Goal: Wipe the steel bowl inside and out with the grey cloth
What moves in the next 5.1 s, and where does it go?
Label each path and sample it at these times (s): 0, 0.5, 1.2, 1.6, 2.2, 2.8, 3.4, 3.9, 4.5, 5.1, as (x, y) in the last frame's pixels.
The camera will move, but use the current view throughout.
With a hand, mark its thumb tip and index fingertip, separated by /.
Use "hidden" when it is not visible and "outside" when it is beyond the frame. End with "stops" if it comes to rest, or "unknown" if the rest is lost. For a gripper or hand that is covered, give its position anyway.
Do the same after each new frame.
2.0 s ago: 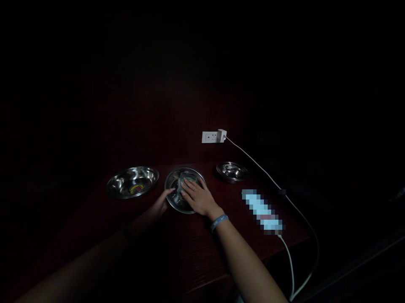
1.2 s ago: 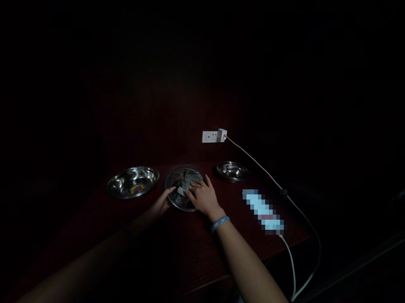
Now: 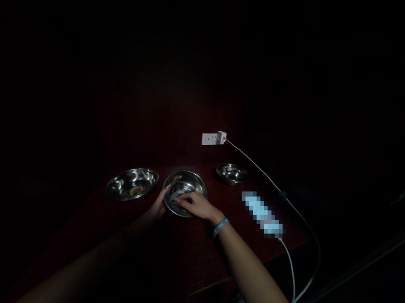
grey cloth: (179, 202) (178, 194) (179, 195) (181, 198) (181, 195) (181, 190) (183, 188) stops
right hand: (175, 200)/(172, 203) (172, 204)/(168, 188) (174, 201)/(174, 187) (181, 195)/(182, 183) (184, 191)/(181, 190) (175, 206)/(173, 195) (178, 201)/(174, 186) (180, 199)/(177, 184) (186, 191)/(182, 185) (183, 198)/(178, 186)

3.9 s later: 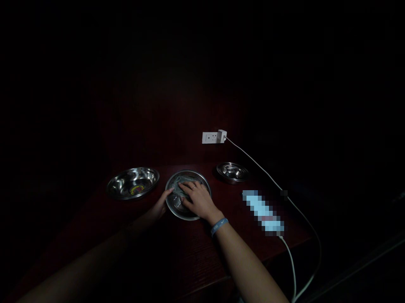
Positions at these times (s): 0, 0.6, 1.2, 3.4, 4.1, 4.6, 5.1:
grey cloth: (184, 186) (184, 188) (184, 187) (190, 198) stops
right hand: (181, 198)/(177, 183) (187, 189)/(182, 183) (184, 197)/(178, 185) (187, 188)/(188, 184) (188, 187)/(186, 183) (185, 189)/(188, 185) (190, 186)/(192, 185)

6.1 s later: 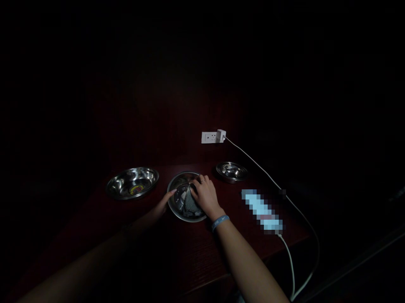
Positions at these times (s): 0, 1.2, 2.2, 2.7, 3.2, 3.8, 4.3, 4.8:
grey cloth: (192, 201) (191, 203) (192, 207) (189, 212) (187, 211) (179, 207) (176, 202) (178, 194)
right hand: (191, 187)/(192, 183) (185, 196)/(185, 190) (186, 191)/(194, 199) (181, 197)/(189, 210) (182, 190)/(188, 206) (175, 199)/(175, 209) (178, 198)/(169, 199) (184, 198)/(175, 187)

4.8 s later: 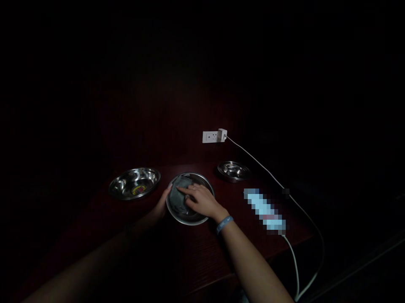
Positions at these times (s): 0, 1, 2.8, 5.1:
grey cloth: (180, 194) (187, 185) (183, 210) (205, 179)
right hand: (186, 198)/(177, 187) (198, 185)/(196, 180) (186, 206)/(188, 209) (211, 177)/(217, 167)

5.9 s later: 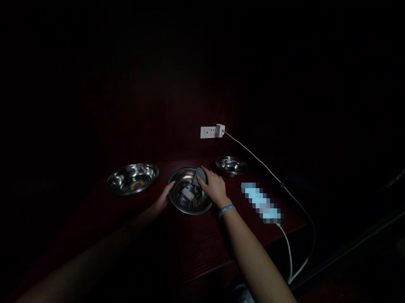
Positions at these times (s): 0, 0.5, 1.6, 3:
round steel bowl: (190, 191) (190, 192) (189, 190) (171, 204)
grey cloth: (200, 177) (204, 179) (208, 182) (197, 212)
left hand: (177, 181)/(184, 182) (175, 179)/(183, 179) (175, 193)/(179, 195) (148, 211)/(158, 211)
right hand: (199, 176)/(202, 167) (201, 176)/(205, 179) (206, 182)/(209, 183) (193, 210)/(192, 208)

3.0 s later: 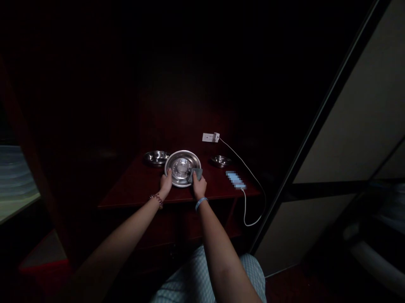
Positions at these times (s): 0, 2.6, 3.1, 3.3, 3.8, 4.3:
round steel bowl: (183, 168) (187, 170) (189, 172) stops
grey cloth: (196, 174) hidden hidden hidden (209, 170) (215, 167)
left hand: (171, 168)/(174, 173) (178, 171)/(179, 173) (178, 173)/(180, 174) stops

